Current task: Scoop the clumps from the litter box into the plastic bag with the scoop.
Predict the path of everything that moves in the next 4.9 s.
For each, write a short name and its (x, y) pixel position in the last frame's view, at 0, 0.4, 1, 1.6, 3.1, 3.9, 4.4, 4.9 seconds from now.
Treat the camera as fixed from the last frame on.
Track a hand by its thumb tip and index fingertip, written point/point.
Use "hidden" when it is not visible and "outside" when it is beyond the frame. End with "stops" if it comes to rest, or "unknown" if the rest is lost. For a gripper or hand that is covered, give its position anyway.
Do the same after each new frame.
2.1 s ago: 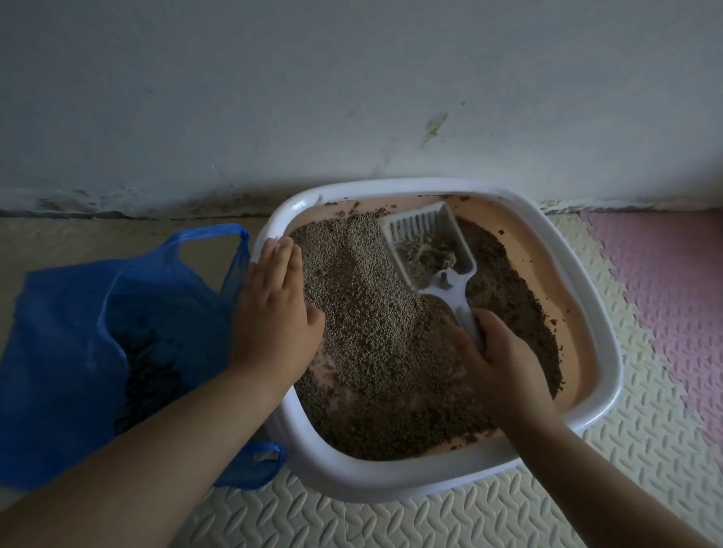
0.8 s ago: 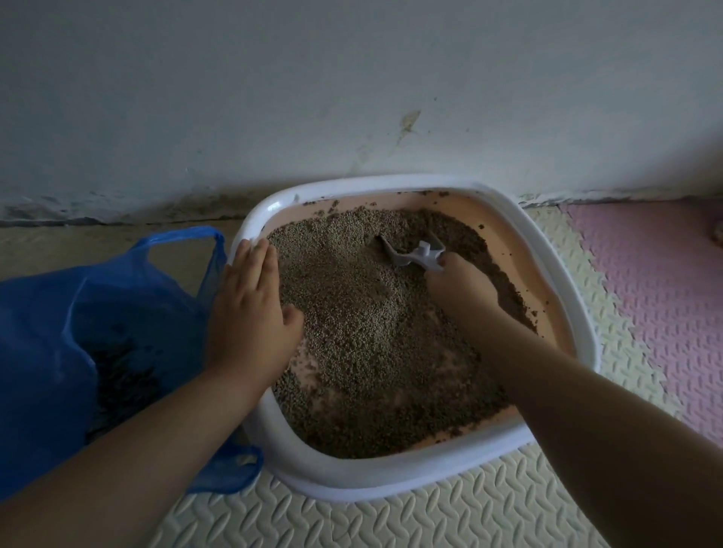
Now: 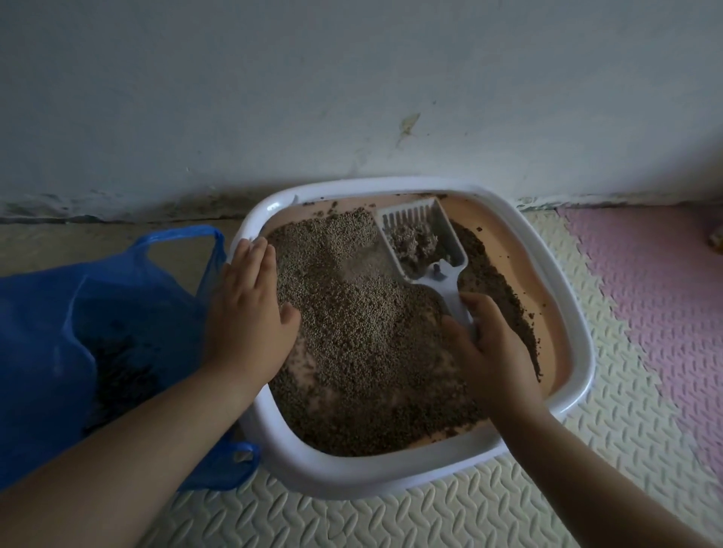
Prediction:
white slotted litter scoop: (433, 262) (423, 278) (407, 295) (405, 303) (179, 368) (111, 364) (77, 354) (89, 381)
blue plastic bag: (102, 357) (102, 357) (102, 357) (102, 357) (95, 401) (44, 428) (30, 429) (30, 434)
left hand: (288, 300)/(266, 243) (286, 300)/(266, 244) (287, 298)/(267, 241) (288, 296)/(267, 239) outside/(32, 356) outside outside outside
right hand: (444, 321)/(450, 303) (437, 336)/(442, 321) (431, 350)/(435, 334) (426, 357)/(428, 342) (244, 407)/(231, 381) (175, 358)/(157, 341) (138, 366)/(122, 361) (159, 377)/(120, 357)

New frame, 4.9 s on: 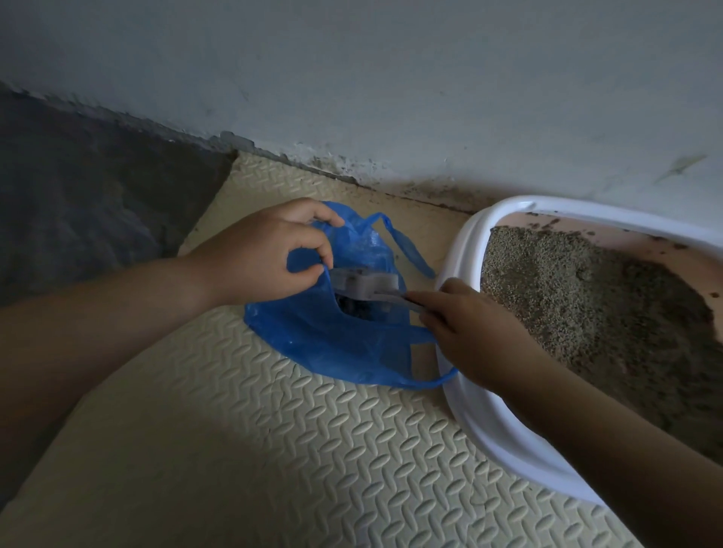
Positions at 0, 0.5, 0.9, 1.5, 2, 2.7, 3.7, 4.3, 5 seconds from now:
white slotted litter scoop: (376, 287) (392, 263) (532, 305) (645, 342) (613, 293) (698, 321) (643, 392) (674, 316) (682, 302)
blue plastic bag: (341, 305) (347, 302) (369, 276) stops
left hand: (320, 267)/(329, 271) (329, 260)/(338, 263) (401, 278)/(422, 263) (505, 281)/(500, 231) (503, 280)/(502, 227) (499, 288)/(499, 235) (506, 286)/(505, 232) (508, 284)/(507, 230) (501, 287)/(502, 238)
right hand: (422, 303)/(396, 279) (452, 304)/(432, 293) (601, 358)/(573, 345) (664, 362)/(660, 376) (612, 324)/(613, 327) (685, 383)/(687, 378) (664, 425)/(658, 440) (678, 345)/(680, 351) (662, 338)/(672, 334)

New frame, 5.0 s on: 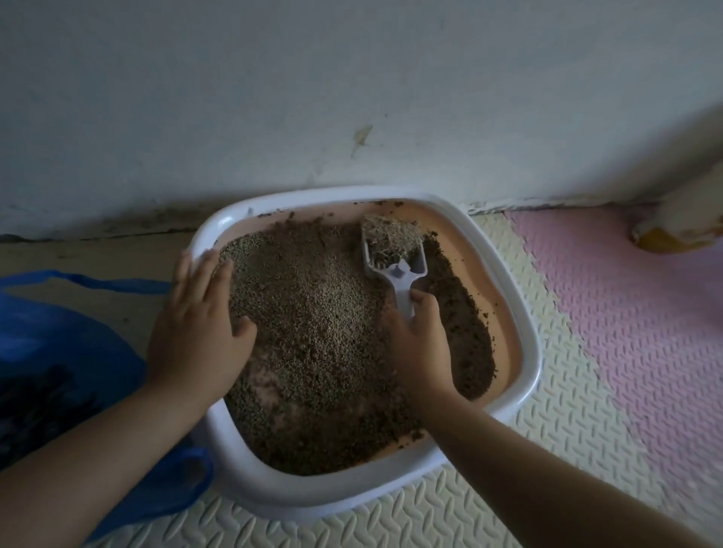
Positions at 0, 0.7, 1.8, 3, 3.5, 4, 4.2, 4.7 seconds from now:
white slotted litter scoop: (398, 266) (393, 292) (392, 305) (387, 257) (390, 260) (382, 269) (373, 277) (380, 280)
right hand: (394, 305)/(402, 296) (400, 353)/(407, 332) (401, 354)/(405, 338) (395, 296)/(400, 285) (393, 315)/(396, 298) (390, 323)/(394, 298) (388, 331)/(392, 302) (388, 331)/(392, 305)

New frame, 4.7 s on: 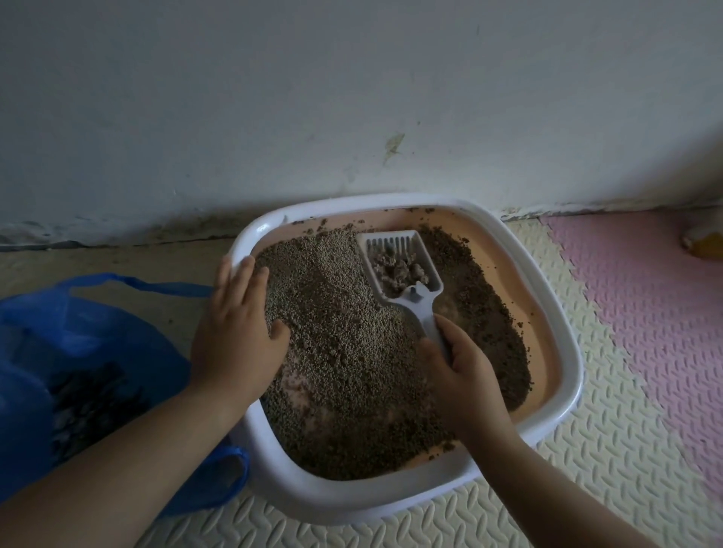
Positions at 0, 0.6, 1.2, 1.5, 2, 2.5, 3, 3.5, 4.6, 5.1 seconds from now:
white slotted litter scoop: (411, 287) (448, 307) (437, 267) (431, 265) (430, 277) (419, 276) (411, 287) (402, 290) (158, 399) (48, 461)
blue plastic bag: (90, 386) (90, 386) (90, 386) (90, 386) (90, 386) (90, 386) (90, 386) (90, 386) (92, 429) (63, 447)
left hand: (282, 316)/(263, 264) (280, 319)/(263, 268) (280, 318)/(263, 269) (280, 318)/(262, 267) (280, 319)/(263, 267) (281, 320)/(263, 268) (282, 317)/(263, 266) (281, 316)/(263, 264) outside outside
right hand: (420, 339)/(424, 312) (446, 347)/(436, 345) (431, 300)/(423, 303) (423, 304)/(429, 290) (438, 337)/(447, 300) (438, 337)/(441, 299) (427, 343)/(432, 306) (422, 347)/(427, 310) (232, 422)/(205, 389) (137, 434)/(85, 435)

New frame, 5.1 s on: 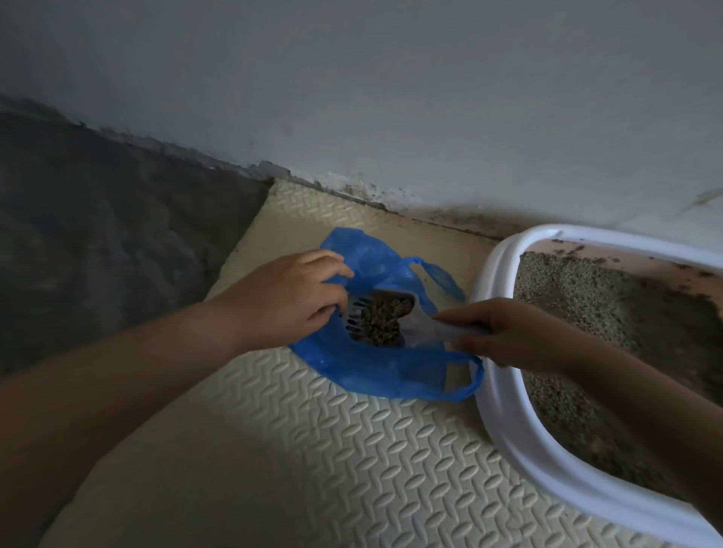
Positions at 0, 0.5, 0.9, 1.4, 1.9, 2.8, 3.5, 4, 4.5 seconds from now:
white slotted litter scoop: (402, 324) (393, 303) (386, 270) (389, 278) (390, 296) (625, 323) (642, 335) (655, 361) outside
blue plastic bag: (375, 325) (373, 321) (372, 319) (373, 319) (373, 318) (372, 292) stops
left hand: (331, 304)/(334, 315) (327, 298)/(332, 306) (324, 296)/(332, 304) (329, 296)/(339, 303) (333, 297)/(343, 302) (614, 332)/(564, 350) (627, 358)/(592, 366) (640, 350)/(612, 339) outside/(704, 352)
right hand: (454, 335)/(426, 320) (433, 315)/(407, 290) (435, 300)/(410, 276) (439, 307)/(425, 282) (446, 316)/(429, 306) (602, 387)/(596, 373) (624, 399)/(609, 384) outside outside

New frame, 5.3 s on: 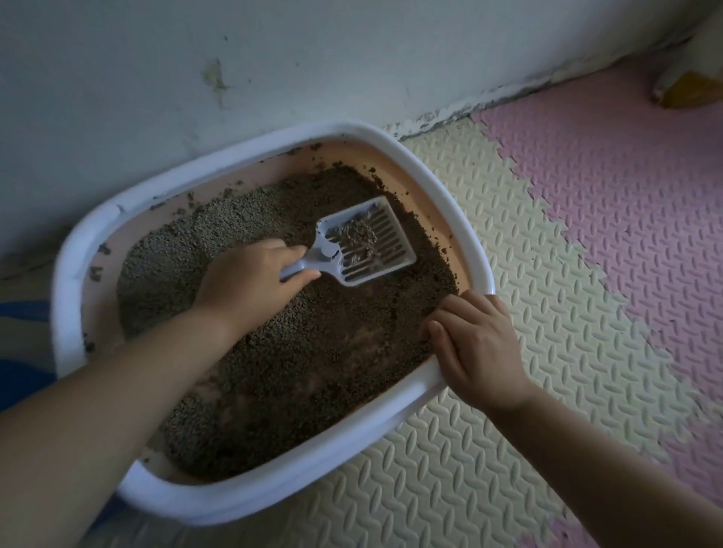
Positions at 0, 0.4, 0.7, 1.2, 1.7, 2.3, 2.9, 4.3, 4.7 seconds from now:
white slotted litter scoop: (345, 247) (315, 281) (355, 280) (392, 276) (365, 264) (325, 258) (359, 221) (332, 305) (332, 276)
left hand: (317, 265)/(301, 240) (287, 285)/(289, 263) (334, 280)/(319, 275) (372, 287)/(364, 284) (339, 285)/(324, 267) (300, 282)/(295, 286) (340, 228)/(331, 232) (290, 302)/(298, 286) (312, 258)/(309, 257)
right hand: (435, 311)/(429, 330) (439, 311)/(432, 329) (458, 329)/(444, 334) (457, 328)/(440, 333) (457, 327)/(440, 334) (457, 326)/(441, 335) (455, 325)/(439, 332) (460, 343)/(445, 332) (459, 345)/(443, 334)

